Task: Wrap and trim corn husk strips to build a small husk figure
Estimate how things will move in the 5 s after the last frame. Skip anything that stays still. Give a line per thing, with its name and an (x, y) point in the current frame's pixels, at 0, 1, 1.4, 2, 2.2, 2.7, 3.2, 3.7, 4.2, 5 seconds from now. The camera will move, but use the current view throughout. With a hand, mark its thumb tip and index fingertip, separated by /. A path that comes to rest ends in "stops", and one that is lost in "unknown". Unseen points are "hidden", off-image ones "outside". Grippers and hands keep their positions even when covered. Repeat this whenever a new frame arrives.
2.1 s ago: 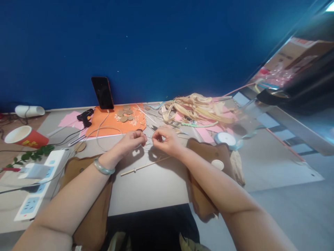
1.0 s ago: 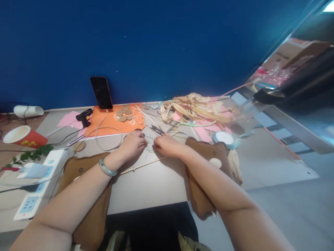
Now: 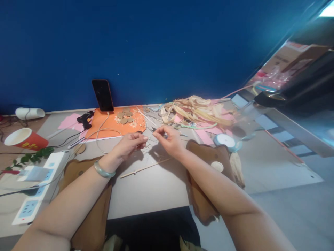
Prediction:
left hand: (149, 137)/(144, 142) (150, 144)/(148, 143) (150, 142)/(147, 143) (149, 140)/(149, 139) (147, 141)/(150, 139) (147, 139)/(146, 141) stops
right hand: (154, 133)/(156, 136) (150, 140)/(152, 141) stops

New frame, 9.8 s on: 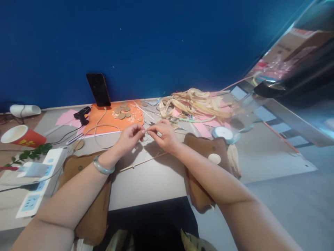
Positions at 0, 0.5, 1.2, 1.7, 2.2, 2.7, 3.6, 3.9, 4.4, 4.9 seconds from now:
small thin corn husk strip: (146, 130) (146, 132) (147, 132) (146, 134) (147, 132) (146, 134) (145, 138) (146, 140) (151, 137) (149, 135)
left hand: (149, 131)/(144, 133) (149, 132)/(145, 136) (148, 132)/(144, 136) (147, 134)/(146, 137) (144, 128)/(145, 135) (147, 134)/(144, 137) (143, 137)/(143, 139) (145, 140)/(145, 141) (148, 137)/(150, 137) (148, 136)/(149, 137)
right hand: (148, 132)/(147, 134) (148, 133)/(147, 135) (149, 132)/(150, 135) (149, 133)/(150, 136) (150, 132)/(151, 134) (150, 133)/(151, 135) (155, 144)/(156, 145) (159, 149)/(160, 151) (155, 140)/(154, 143) (151, 135)/(150, 136)

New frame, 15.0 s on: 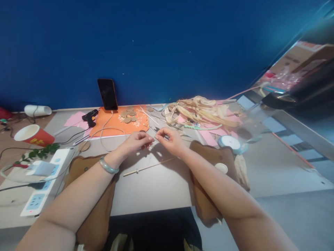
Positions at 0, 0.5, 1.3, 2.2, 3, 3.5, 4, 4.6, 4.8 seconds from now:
small thin corn husk strip: (154, 138) (153, 139) (153, 138) (152, 140) (152, 141) (152, 143) (150, 146) (150, 149) (151, 150)
left hand: (154, 137)/(151, 143) (154, 140)/(150, 141) (154, 140)/(150, 141) (155, 140)/(149, 142) (154, 143)/(148, 143) (152, 143)/(148, 144) (147, 145)/(147, 146) (147, 144)/(147, 147) (147, 147)/(147, 148)
right hand: (156, 136)/(157, 138) (155, 138)/(157, 140) (155, 137)/(157, 139) (155, 138)/(157, 140) (155, 140)/(156, 142) (154, 142)/(156, 144) (157, 148)/(155, 148) stops

